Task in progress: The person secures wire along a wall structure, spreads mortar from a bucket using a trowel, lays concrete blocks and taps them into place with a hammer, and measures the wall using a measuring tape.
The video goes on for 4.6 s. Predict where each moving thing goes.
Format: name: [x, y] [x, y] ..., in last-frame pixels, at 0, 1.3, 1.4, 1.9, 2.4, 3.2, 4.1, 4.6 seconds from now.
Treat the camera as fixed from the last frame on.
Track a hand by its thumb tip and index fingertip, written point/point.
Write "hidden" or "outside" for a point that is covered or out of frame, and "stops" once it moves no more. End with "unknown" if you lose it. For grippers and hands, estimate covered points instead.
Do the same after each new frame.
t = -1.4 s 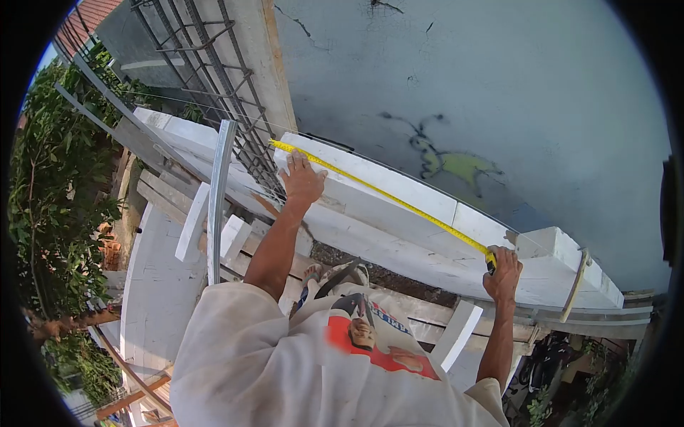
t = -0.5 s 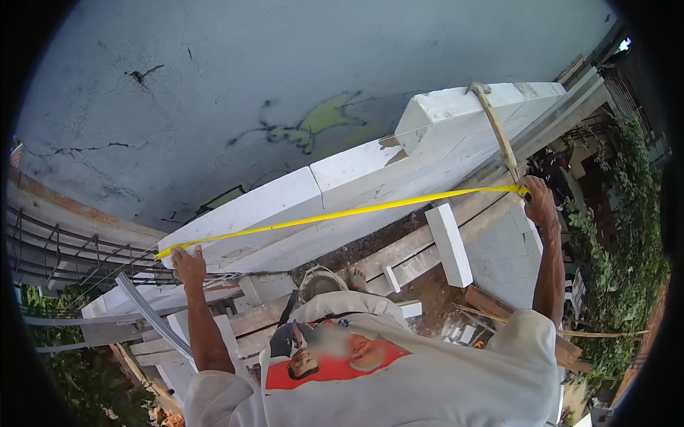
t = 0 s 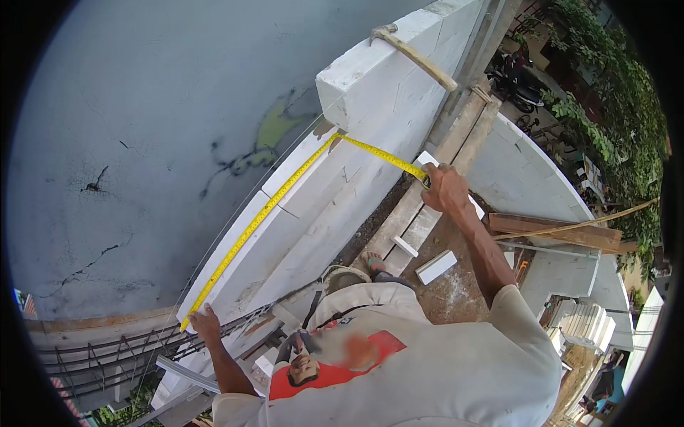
yellow tape measure: [424, 178] [416, 164] [417, 164] [441, 217] [400, 197] [391, 222] [420, 162] [423, 162]
left hand: [207, 305]/[191, 313] [208, 305]/[192, 313] [207, 305]/[192, 314] [207, 306]/[191, 314] [208, 305]/[193, 314] [173, 314]/[169, 309] [167, 320]/[166, 314] [169, 321]/[168, 316]
right hand: [430, 190]/[429, 171] [422, 174]/[425, 164] [422, 175]/[425, 165] [441, 222]/[442, 208] [404, 202]/[405, 189] [418, 197]/[419, 187] [424, 170]/[427, 152] [427, 171]/[429, 152]

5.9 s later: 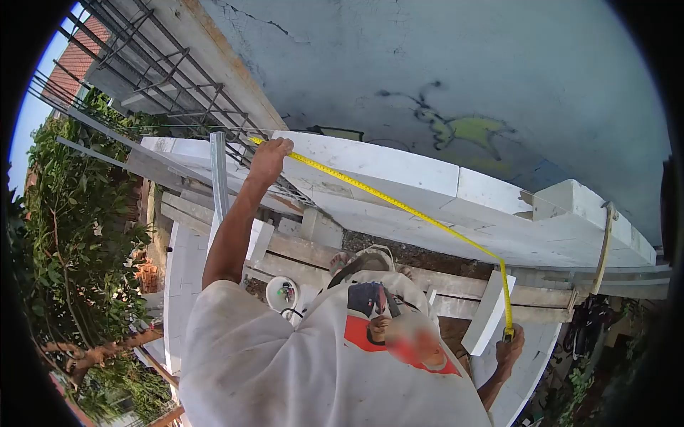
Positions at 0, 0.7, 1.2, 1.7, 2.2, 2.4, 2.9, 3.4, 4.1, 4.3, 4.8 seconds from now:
yellow tape measure: [509, 333] [533, 307] [553, 289] [554, 290] [554, 292] [557, 287] [560, 278] [510, 334] [420, 304] [418, 310] [449, 297]
left hand: [283, 152]/[288, 148] [281, 133]/[284, 130] [280, 131]/[283, 126] [279, 132]/[282, 124] [278, 131]/[280, 127] [278, 133]/[280, 125] [281, 134]/[282, 133] [298, 175]/[301, 177] [417, 296]/[422, 291] [413, 291]/[419, 283] [362, 284]/[362, 276]
right hand: [506, 342]/[512, 327] [522, 314]/[533, 297] [546, 302]/[556, 287] [550, 302]/[559, 285] [549, 304]/[559, 287] [552, 296]/[559, 283] [553, 283]/[557, 277] [501, 340]/[507, 325] [418, 319]/[424, 301] [413, 315]/[423, 304] [446, 295]/[455, 299]

